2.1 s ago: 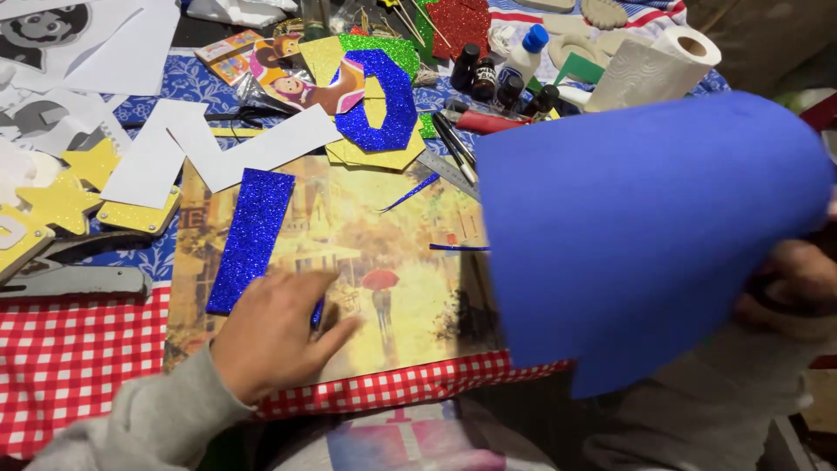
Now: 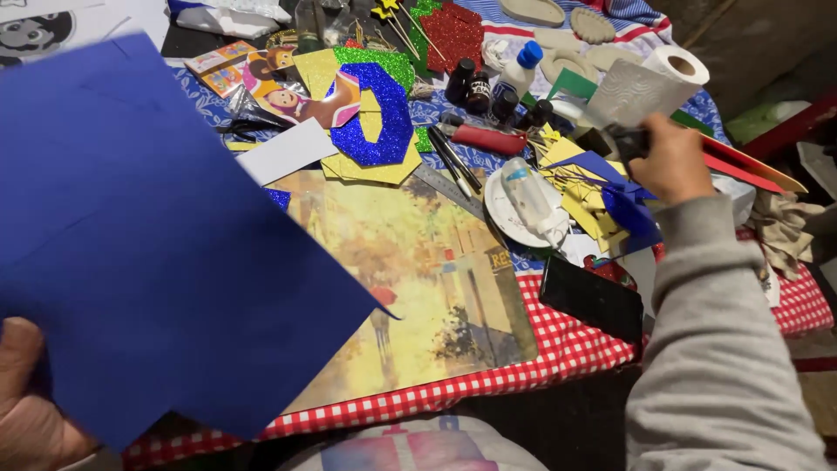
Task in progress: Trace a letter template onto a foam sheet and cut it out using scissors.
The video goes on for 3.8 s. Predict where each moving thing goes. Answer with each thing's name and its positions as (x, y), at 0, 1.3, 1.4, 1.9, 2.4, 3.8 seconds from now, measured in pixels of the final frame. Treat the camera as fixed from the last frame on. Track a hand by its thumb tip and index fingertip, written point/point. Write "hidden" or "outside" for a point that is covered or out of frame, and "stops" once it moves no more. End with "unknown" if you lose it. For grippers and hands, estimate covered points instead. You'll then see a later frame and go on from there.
large blue foam sheet: (150, 255) (336, 264) (319, 230) (307, 186) (309, 200) (325, 216)
black-handled scissors: (628, 141) (594, 151) (621, 141) (473, 359) (450, 349) (457, 343)
left hand: (16, 337)/(15, 300) (228, 378)/(221, 313) (230, 337)/(226, 305) (264, 320)/(269, 320) (283, 338)/(281, 343) (284, 354)/(282, 369)
right hand: (633, 160)/(636, 129) (530, 195)/(569, 182) (559, 174)/(584, 163) (500, 399)/(438, 366) (466, 398)/(416, 372) (466, 389)/(425, 369)

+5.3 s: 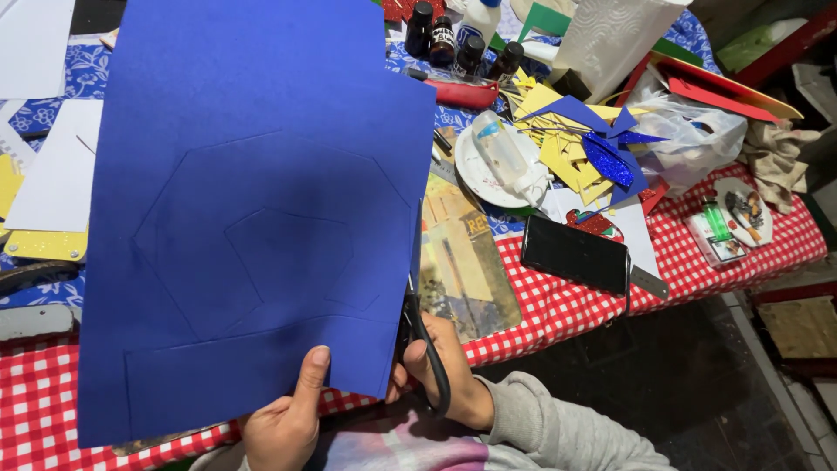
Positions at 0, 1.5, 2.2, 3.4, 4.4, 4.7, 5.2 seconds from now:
large blue foam sheet: (262, 203) (264, 245) (277, 241) (263, 253) (276, 237) (295, 242) (300, 235)
black-handled scissors: (413, 311) (416, 306) (420, 310) (435, 314) (433, 317) (440, 315) (440, 315)
left hand: (321, 354)/(318, 342) (326, 359)/(320, 343) (326, 361)/(316, 345) (264, 371)/(262, 372) (261, 384)/(260, 370) (271, 384)/(268, 381) (273, 384)/(273, 378)
right hand: (421, 354)/(382, 353) (401, 342)/(381, 344) (405, 353)/(383, 349) (449, 362)/(414, 352) (430, 369)/(418, 367) (439, 368)/(417, 364) (430, 366)/(406, 354)

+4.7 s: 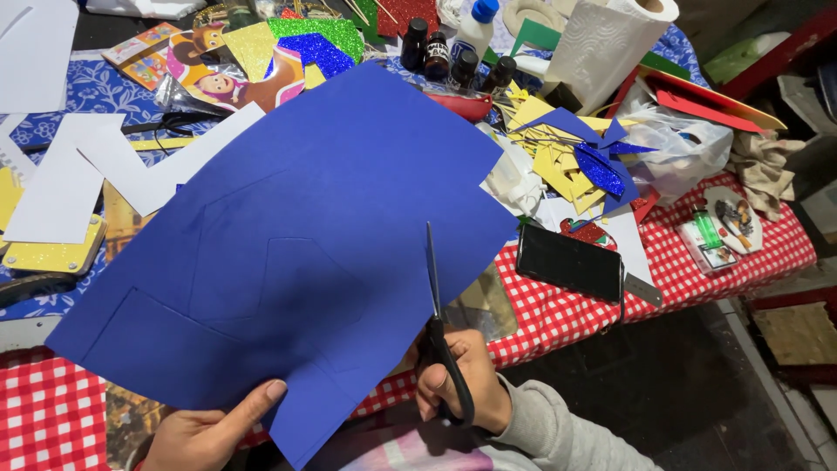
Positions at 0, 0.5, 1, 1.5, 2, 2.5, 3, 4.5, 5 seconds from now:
large blue foam sheet: (294, 255) (299, 248) (297, 256) (295, 259) (270, 267) (264, 279) (264, 287) (267, 299) (261, 306)
black-handled scissors: (437, 324) (436, 324) (432, 330) (431, 326) (422, 332) (416, 337) (411, 341) (405, 336) (404, 332)
left hand: (270, 396)/(267, 392) (272, 396)/(273, 389) (245, 350)/(230, 324) (240, 355)/(226, 333) (209, 355)/(199, 348) (200, 358)/(186, 334) (194, 358)/(187, 336) (205, 378)/(191, 355) (207, 378)/(196, 356)
right hand: (436, 375)/(415, 373) (427, 374)/(404, 363) (435, 383)/(408, 371) (441, 380)/(414, 371) (437, 377)/(411, 374) (428, 386)/(411, 380) (428, 386)/(405, 392) (411, 383)/(407, 390) (406, 388)/(403, 385)

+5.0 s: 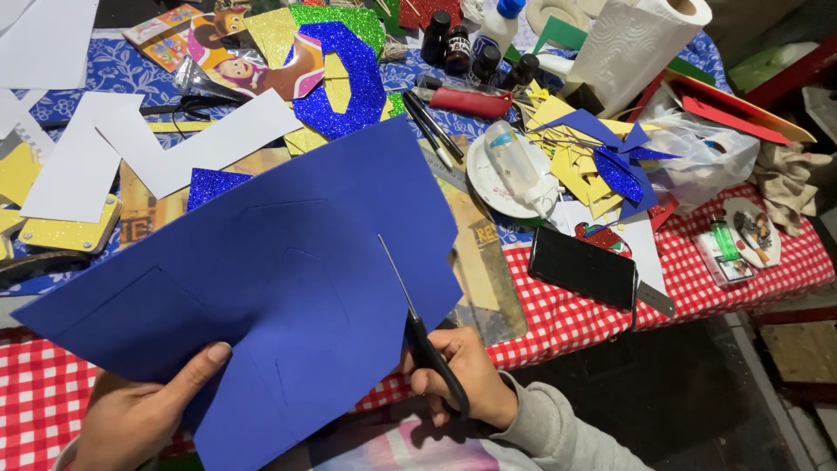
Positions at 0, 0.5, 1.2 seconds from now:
large blue foam sheet: (275, 285) (276, 295) (316, 300)
black-handled scissors: (416, 322) (433, 335) (432, 324)
left hand: (220, 353)/(209, 330) (218, 355)/(212, 333) (245, 357)/(239, 323)
right hand: (416, 378)/(411, 374) (426, 389)/(417, 385) (410, 362)/(403, 364)

